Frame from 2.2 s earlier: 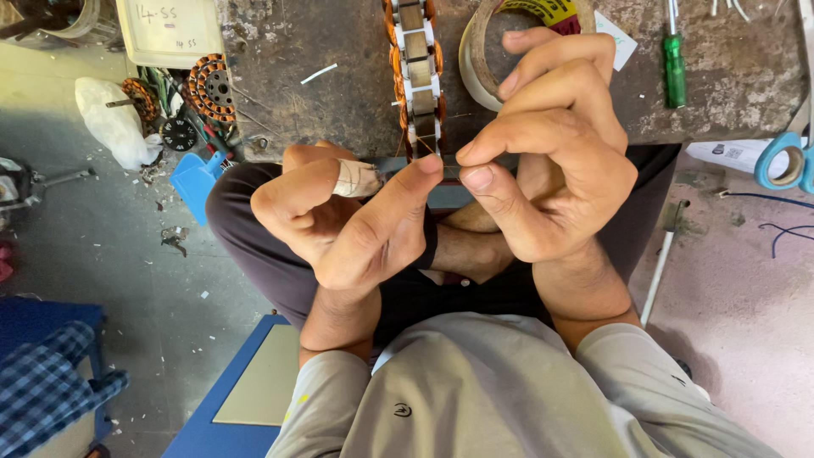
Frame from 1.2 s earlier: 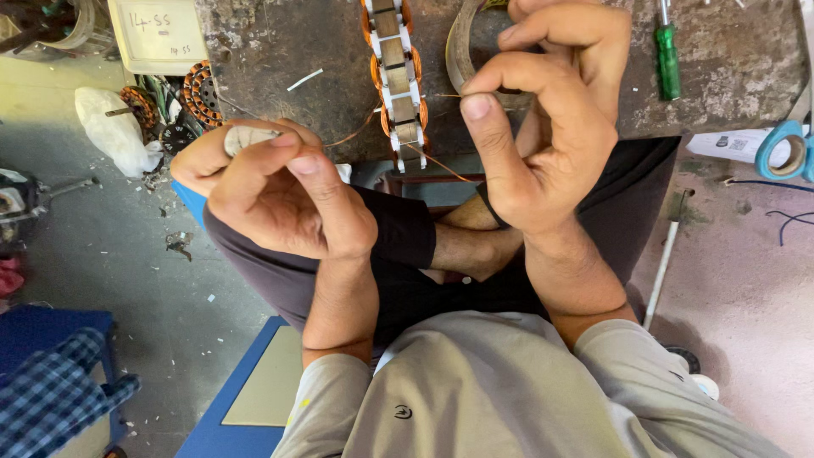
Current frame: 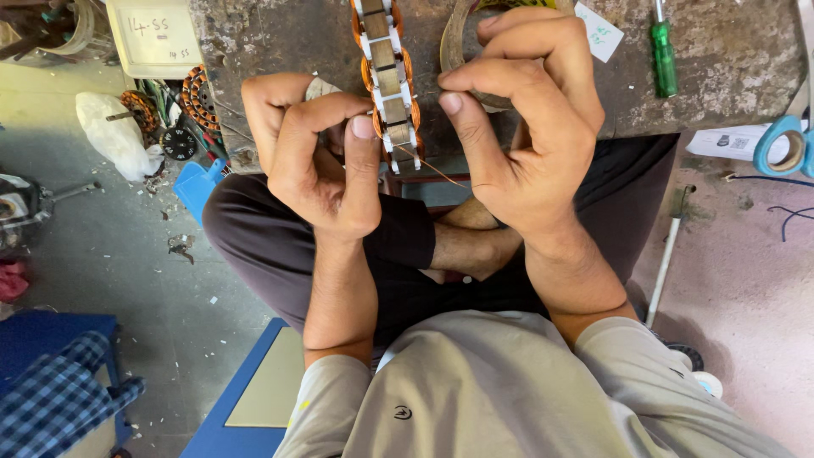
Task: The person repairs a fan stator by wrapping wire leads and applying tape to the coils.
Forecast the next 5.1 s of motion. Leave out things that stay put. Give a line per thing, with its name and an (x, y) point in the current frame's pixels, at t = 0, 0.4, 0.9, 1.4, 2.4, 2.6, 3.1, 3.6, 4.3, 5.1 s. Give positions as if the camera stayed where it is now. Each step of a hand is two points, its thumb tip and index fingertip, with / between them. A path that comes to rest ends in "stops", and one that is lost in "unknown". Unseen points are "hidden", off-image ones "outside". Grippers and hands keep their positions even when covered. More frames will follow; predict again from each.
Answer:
left hand: (365, 112)/(358, 103) (371, 111)/(363, 108) (367, 116)/(360, 111) (370, 105)/(367, 108) (369, 115)/(362, 109) (371, 114)/(365, 112) (367, 115)/(359, 112) (291, 120)/(278, 119) (368, 122)/(347, 95) (369, 108)/(363, 109)
right hand: (438, 89)/(455, 76) (439, 92)/(456, 78) (422, 109)/(435, 86) (432, 94)/(438, 81) (437, 97)/(450, 76) (427, 95)/(436, 83) (421, 100)/(432, 83) (452, 99)/(465, 77) (450, 159)/(459, 117) (411, 176)/(445, 100)

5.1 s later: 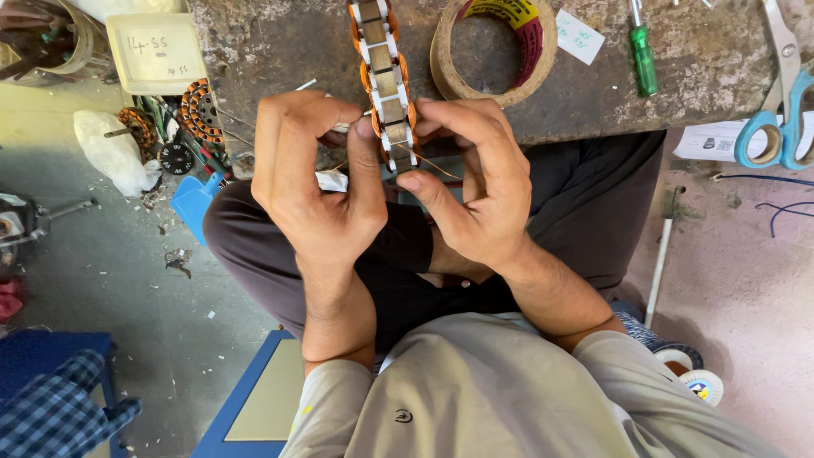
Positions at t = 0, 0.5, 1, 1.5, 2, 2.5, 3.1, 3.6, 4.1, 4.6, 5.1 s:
fan stator with copper coils: (385, 79) (382, 79) (381, 81) (384, 86) (381, 81) (381, 81) (381, 81) (370, 91) (355, 102) (357, 106) (364, 106)
short white insulating sleeve: (305, 85) (305, 85) (305, 85) (293, 96) (168, 200) (467, 256) (487, 136) (501, 103) (402, 124) (392, 136) (390, 134)
left hand: (360, 115)/(354, 116) (363, 117)/(354, 120) (346, 118)/(329, 118) (298, 104)/(279, 94) (183, 189)/(187, 200) (463, 241)/(453, 242) (424, 197)/(327, 20) (435, 173)/(313, 21) (414, 178)/(313, 72) (417, 179)/(323, 86) (423, 172)/(343, 87)
right hand: (402, 180)/(431, 106) (400, 177)/(424, 110) (403, 176)/(424, 109) (408, 175)/(438, 113) (515, 204)/(581, 166) (465, 251)/(495, 238) (501, 141)/(515, 126) (514, 115)/(538, 101) (413, 135)/(427, 119) (403, 150)/(419, 128) (396, 140)/(405, 122)

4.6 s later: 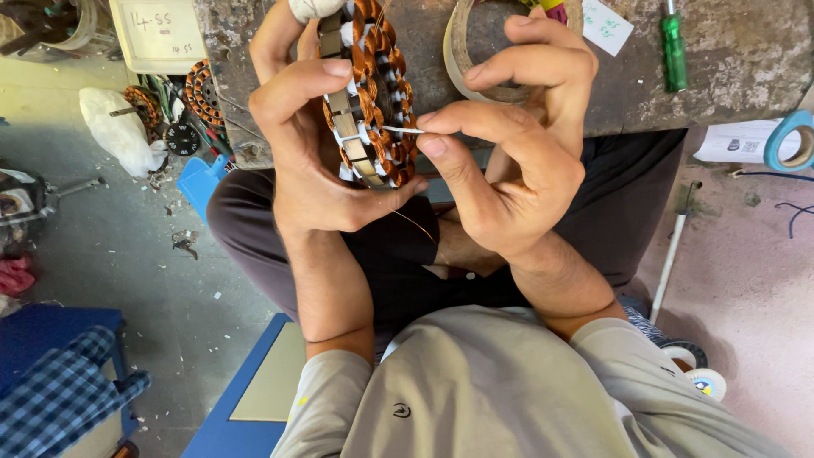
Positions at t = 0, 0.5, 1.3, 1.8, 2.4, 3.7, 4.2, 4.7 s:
fan stator with copper coils: (366, 94) (374, 95) (385, 94) (393, 91) (403, 90) (405, 95) (395, 84) (395, 84)
short white insulating sleeve: (404, 130) (401, 127) (414, 123) (410, 132) (408, 128) (406, 131) (398, 109) (398, 109)
left hand: (428, 172)/(330, 73) (435, 164)/(352, 74) (442, 162)/(367, 72) (446, 159)/(384, 71) (457, 157)/(399, 64) (451, 171)/(400, 68) (455, 262)/(378, 159) (467, 213)/(440, 199)
right hand: (415, 143)/(433, 119) (408, 131)/(417, 112) (420, 122)/(436, 105) (420, 122)/(431, 107) (432, 118)/(445, 103) (431, 83)/(455, 5) (550, 60)/outside (462, 171)/(494, 167)

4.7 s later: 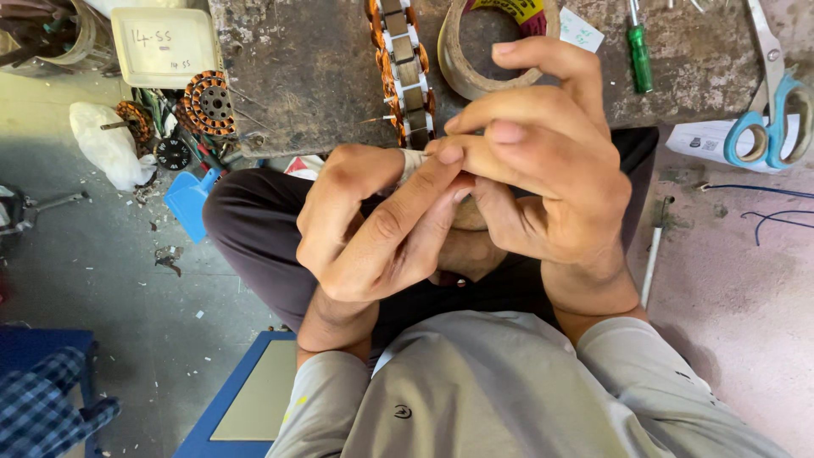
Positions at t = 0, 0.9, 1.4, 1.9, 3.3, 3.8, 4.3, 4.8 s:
left hand: (468, 182)/(446, 157) (449, 165)/(430, 161) (429, 151)/(405, 149) (382, 155)/(362, 156) (346, 86)/(340, 79) (376, 94)/(365, 84) (387, 94)/(374, 88) (391, 99)/(375, 92)
right hand: (463, 143)/(496, 116) (423, 156)/(456, 120) (453, 153)/(475, 106) (445, 125)/(451, 105) (466, 71)/(474, 67) (459, 72)/(466, 62) (435, 81)/(445, 66) (462, 80)/(467, 50)

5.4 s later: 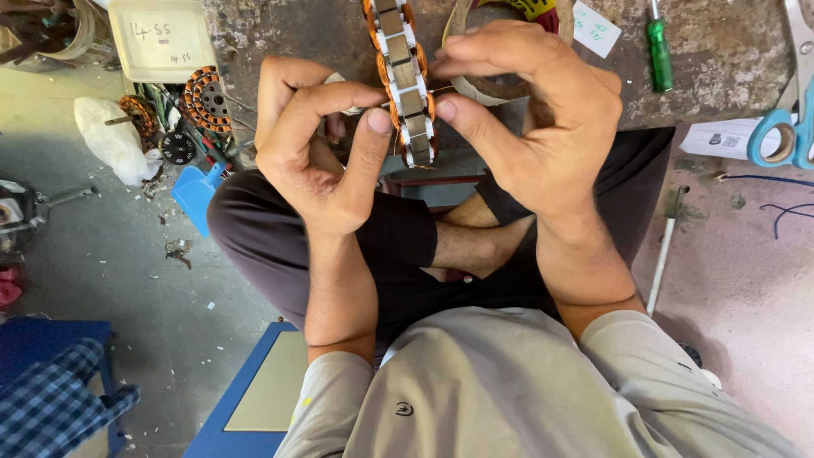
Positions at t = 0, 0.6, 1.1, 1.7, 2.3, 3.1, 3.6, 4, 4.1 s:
left hand: (389, 106)/(374, 101) (381, 108)/(369, 104) (317, 106)/(298, 108) (380, 103)/(374, 95) (377, 111)/(372, 96) (372, 126)/(353, 118) (382, 127)/(373, 120) (398, 164)/(372, 149) (391, 155)/(366, 147)
right hand: (438, 89)/(465, 40) (438, 92)/(450, 73) (409, 169)/(462, 77) (412, 169)/(451, 94) (414, 170)/(450, 99) (415, 177)/(458, 108) (411, 167)/(444, 117) (412, 168)/(454, 106) (421, 171)/(460, 108)

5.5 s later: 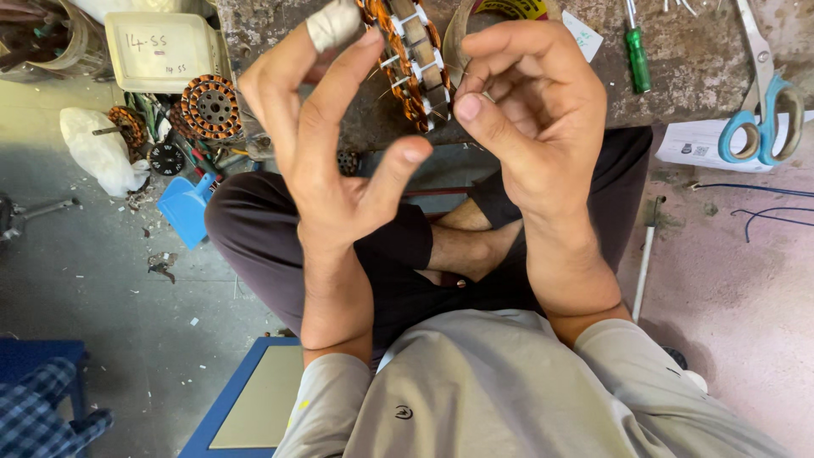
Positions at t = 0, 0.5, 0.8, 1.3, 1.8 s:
fan stator with copper coils: (410, 53) (420, 73) (420, 74) (409, 70) (409, 70)
left hand: (437, 139)/(380, 53) (458, 138)/(412, 32) (471, 177)/(427, 66) (467, 151)/(444, 138) (440, 147)/(423, 143)
right hand: (458, 97)/(482, 54) (585, 75)/(583, 53) (518, 103)/(526, 90) (465, 136)/(480, 114) (449, 144)/(475, 126)

